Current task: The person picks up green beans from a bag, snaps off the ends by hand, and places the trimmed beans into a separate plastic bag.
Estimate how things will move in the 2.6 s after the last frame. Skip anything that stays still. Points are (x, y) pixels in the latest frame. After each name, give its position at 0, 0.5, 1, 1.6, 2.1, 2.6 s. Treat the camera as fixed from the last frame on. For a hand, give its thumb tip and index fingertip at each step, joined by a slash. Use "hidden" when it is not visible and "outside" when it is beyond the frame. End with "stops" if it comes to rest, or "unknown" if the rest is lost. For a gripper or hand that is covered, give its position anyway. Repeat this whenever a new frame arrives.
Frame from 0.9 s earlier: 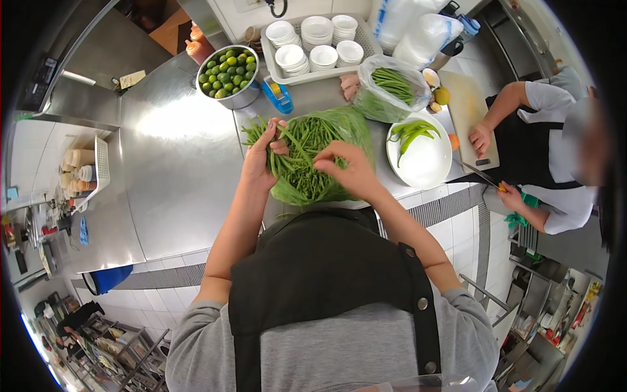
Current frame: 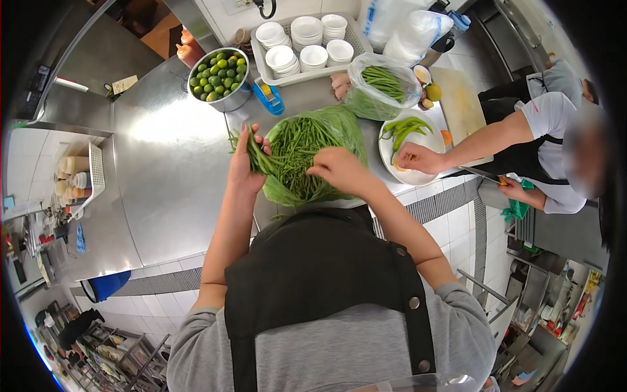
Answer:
bunch of green beans: (255, 152) (279, 157) (286, 147) (279, 147) (286, 148) (272, 145)
left hand: (247, 128)/(256, 127) (286, 138)/(289, 133) (310, 146)/(307, 140) (302, 144)/(299, 139) (307, 150)/(302, 145) (288, 132)/(282, 129)
right hand: (311, 172)/(320, 171) (329, 144)/(331, 140) (315, 142)/(313, 133) (309, 141)/(310, 137) (329, 132)/(334, 133) (305, 161)/(303, 160)

